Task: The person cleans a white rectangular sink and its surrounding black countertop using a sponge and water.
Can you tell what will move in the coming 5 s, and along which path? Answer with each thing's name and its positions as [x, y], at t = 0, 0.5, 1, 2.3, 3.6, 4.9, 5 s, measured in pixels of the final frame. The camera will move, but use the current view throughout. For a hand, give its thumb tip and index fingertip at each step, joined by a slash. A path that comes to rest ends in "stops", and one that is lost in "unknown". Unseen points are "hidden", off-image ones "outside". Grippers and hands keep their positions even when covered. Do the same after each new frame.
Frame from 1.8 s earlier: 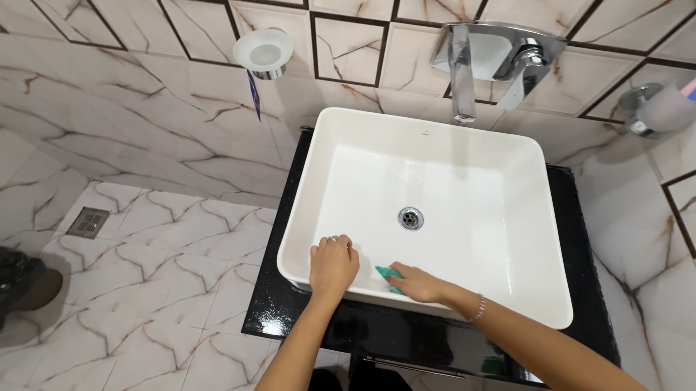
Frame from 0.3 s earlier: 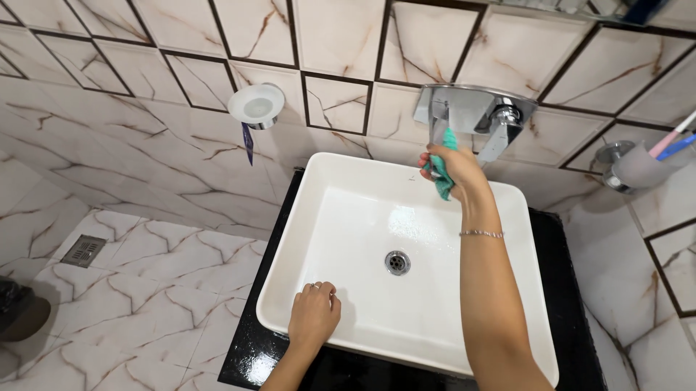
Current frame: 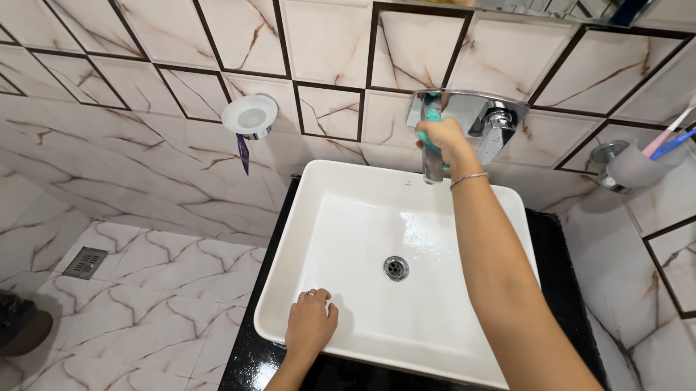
green scrubbing sponge: [431, 128] [434, 170] [431, 119] [436, 191] [433, 213] [407, 217] [412, 217]
left hand: [331, 305]/[326, 300] [349, 269]/[344, 262] [358, 225]/[355, 218] [361, 259]/[367, 253] [428, 193]/[427, 191] [400, 193]/[409, 202] [411, 191]/[421, 198]
right hand: [418, 127]/[420, 132] [423, 151]/[421, 157] [423, 131]/[438, 131] [463, 168]/[430, 194] [482, 161]/[479, 157] [429, 190]/[415, 198] [421, 191]/[412, 197]

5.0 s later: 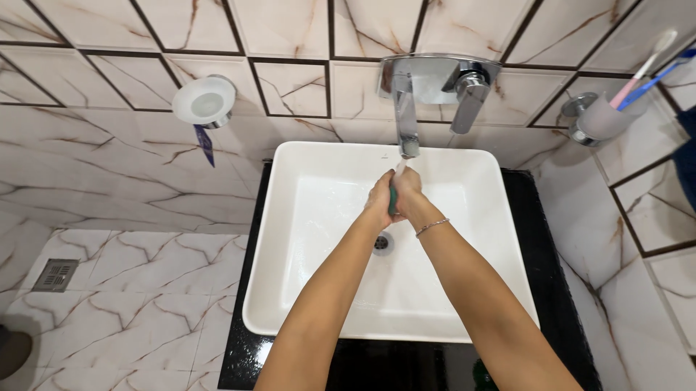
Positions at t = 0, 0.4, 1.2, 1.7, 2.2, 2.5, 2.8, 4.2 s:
green scrubbing sponge: [393, 195] [408, 183] [394, 191] [380, 196] [406, 188] [393, 206] [387, 193] [385, 183]
left hand: [389, 170]/[399, 175] [403, 174]/[400, 181] [388, 195]/[384, 179] [384, 201]/[379, 199] [409, 184]/[412, 172] [399, 176]/[396, 182] [387, 178]/[395, 182] [374, 169]/[388, 175]
right hand: [400, 167]/[390, 174] [406, 170]/[403, 170] [394, 187]/[385, 184] [383, 171]/[379, 181] [414, 177]/[400, 181] [406, 170]/[381, 179] [392, 184]/[377, 184] [388, 164]/[381, 169]

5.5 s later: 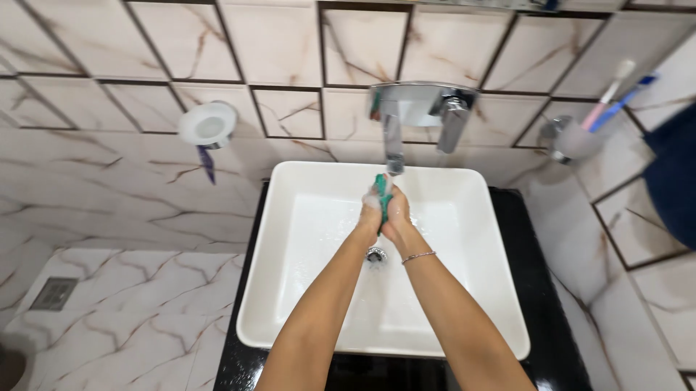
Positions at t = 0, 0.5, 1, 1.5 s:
green scrubbing sponge: [383, 197] [355, 188] [387, 194] [351, 192]
left hand: [377, 184]/[385, 189] [354, 193]/[354, 194] [384, 185]/[372, 187] [355, 182]/[348, 179]
right hand: [389, 179]/[376, 181] [368, 183]/[370, 193] [395, 178]/[379, 187] [376, 186]/[371, 187]

